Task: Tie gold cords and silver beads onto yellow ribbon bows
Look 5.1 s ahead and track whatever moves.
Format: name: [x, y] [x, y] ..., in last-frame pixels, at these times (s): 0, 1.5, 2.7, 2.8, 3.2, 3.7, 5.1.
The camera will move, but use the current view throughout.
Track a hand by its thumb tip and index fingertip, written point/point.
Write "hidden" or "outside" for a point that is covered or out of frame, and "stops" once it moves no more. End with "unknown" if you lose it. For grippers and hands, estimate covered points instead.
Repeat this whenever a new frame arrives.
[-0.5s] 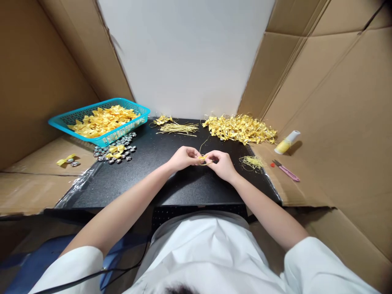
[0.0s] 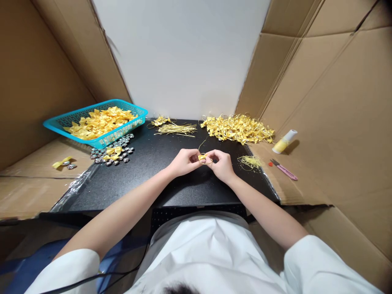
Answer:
yellow ribbon bow with gold cord and silver bead: [202, 158] [205, 155] [197, 151] [198, 150] [197, 149] [203, 149] [211, 159]
left hand: [208, 163]/[199, 164] [205, 158]/[201, 159] [199, 152]/[197, 153] [199, 152]/[197, 153] [200, 149]/[196, 150] [203, 150]/[200, 150] [208, 160]/[205, 159]
right hand: [204, 159]/[206, 160] [207, 157]/[209, 161] [214, 158]/[212, 163] [221, 160]/[218, 164] [252, 156]/[248, 158] [259, 177]/[255, 183] [220, 165]/[216, 169]

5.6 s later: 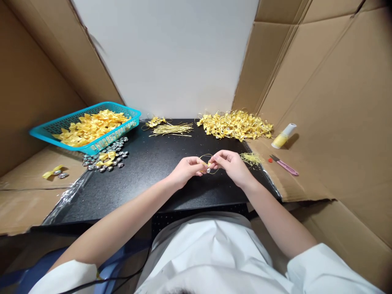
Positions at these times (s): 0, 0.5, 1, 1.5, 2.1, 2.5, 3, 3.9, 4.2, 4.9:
yellow ribbon bow with gold cord and silver bead: [209, 167] [210, 163] [214, 165] [213, 167] [204, 163] [205, 165] [201, 167] stops
left hand: [208, 168]/[205, 169] [208, 165]/[202, 166] [211, 169]/[206, 168] [210, 163]/[208, 166] [206, 158]/[201, 163] [208, 164]/[202, 164] [201, 157]/[196, 160] [205, 158]/[202, 156] stops
right hand: [211, 155]/[211, 162] [230, 157]/[227, 162] [234, 159]/[232, 169] [268, 122]/[268, 132] [213, 158]/[211, 156] [210, 151]/[212, 154] [205, 156]/[207, 156] [203, 154]/[207, 154] [202, 155]/[206, 155] [205, 157]/[204, 160]

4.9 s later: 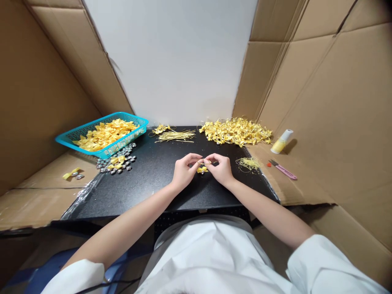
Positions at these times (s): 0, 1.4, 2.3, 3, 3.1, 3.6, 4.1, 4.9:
yellow ribbon bow with gold cord and silver bead: [202, 169] [203, 164] [201, 160] [204, 165] [203, 161] [202, 160] [203, 160] [202, 167]
left hand: [203, 161]/[202, 160] [203, 168]/[198, 170] [200, 160]/[197, 161] [204, 166]/[200, 164] [203, 162]/[198, 161] [205, 163]/[201, 160] [206, 163]/[201, 160] [203, 170]/[197, 165]
right hand: [205, 161]/[204, 163] [208, 164]/[208, 163] [214, 158]/[215, 157] [213, 156]/[213, 157] [209, 158]/[210, 160] [206, 160]/[207, 164] [206, 160]/[206, 164] [200, 164]/[201, 168]

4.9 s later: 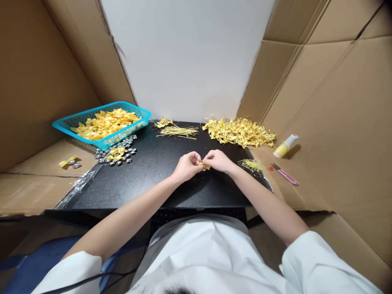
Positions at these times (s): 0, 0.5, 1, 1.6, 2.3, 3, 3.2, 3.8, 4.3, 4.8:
yellow ribbon bow with gold cord and silver bead: [205, 166] [202, 159] [199, 153] [201, 164] [205, 154] [207, 157] [208, 157] [208, 158] [209, 159] [209, 162]
left hand: [206, 168]/[200, 163] [204, 161]/[194, 157] [202, 155]/[193, 151] [201, 167]/[198, 159] [204, 155]/[197, 151] [207, 159]/[204, 155] [207, 160]/[204, 156] [207, 161]/[205, 158] [208, 163]/[206, 159] [208, 164]/[209, 157]
right hand: [203, 162]/[204, 166] [229, 149]/[227, 154] [253, 157]/[249, 163] [220, 161]/[226, 164] [219, 142]/[224, 147] [214, 163]/[212, 166] [215, 163]/[213, 165] [216, 163]/[214, 165] [215, 163]/[214, 166] [214, 164]/[211, 166]

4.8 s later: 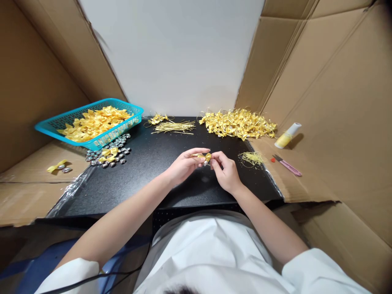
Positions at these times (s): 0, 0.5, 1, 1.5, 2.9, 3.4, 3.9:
left hand: [206, 161]/[207, 153] [206, 162]/[202, 162] [204, 163]/[198, 161] [204, 162]/[201, 156] [204, 164]/[201, 162] stops

